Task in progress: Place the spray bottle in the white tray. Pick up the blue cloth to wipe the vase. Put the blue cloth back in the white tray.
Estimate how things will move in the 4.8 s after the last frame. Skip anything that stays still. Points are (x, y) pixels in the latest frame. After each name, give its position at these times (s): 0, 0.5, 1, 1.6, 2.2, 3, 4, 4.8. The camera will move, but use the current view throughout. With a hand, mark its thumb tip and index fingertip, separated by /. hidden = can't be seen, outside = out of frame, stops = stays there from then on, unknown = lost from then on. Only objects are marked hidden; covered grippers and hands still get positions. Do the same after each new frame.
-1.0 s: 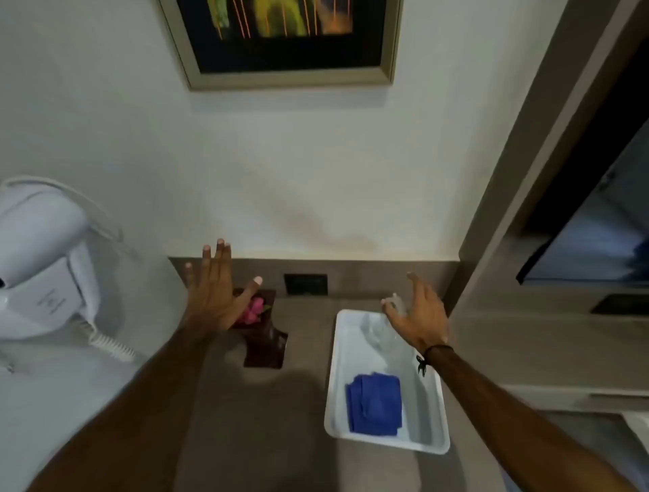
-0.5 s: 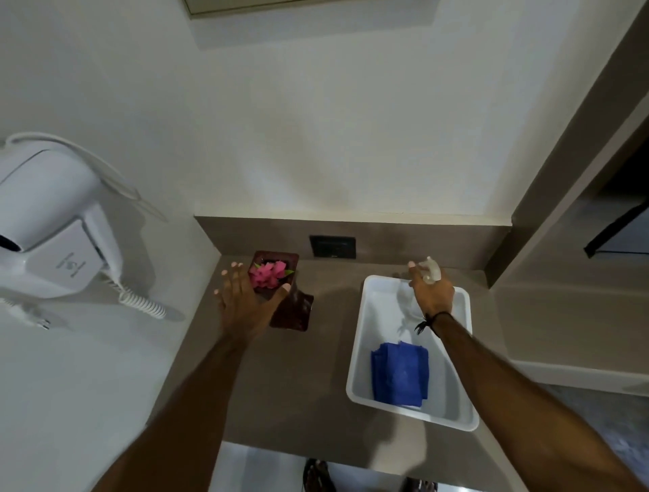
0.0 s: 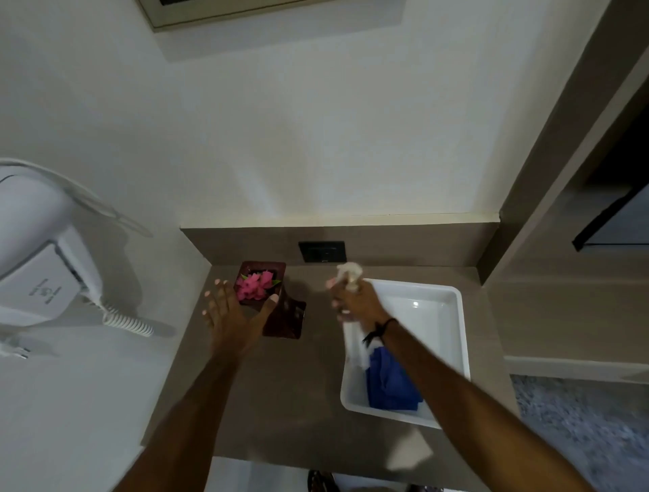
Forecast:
clear spray bottle: (352, 309) (355, 309) (402, 304) stops
blue cloth: (390, 381) (390, 381) (390, 381) (383, 376) (288, 295) (293, 314) (321, 325) (407, 380)
left hand: (275, 299)/(225, 281) (275, 298)/(225, 280) (275, 298)/(225, 282) (275, 298)/(225, 284) (274, 297)/(225, 283) (274, 296)/(224, 281) (280, 291)/(235, 266) (383, 362)/(373, 346)
right hand: (330, 289)/(330, 291) (341, 271)/(344, 280) (389, 284)/(402, 279) (380, 357)/(396, 354) (282, 316)/(283, 306) (293, 336)/(299, 312) (329, 315)/(331, 309) (413, 357)/(432, 353)

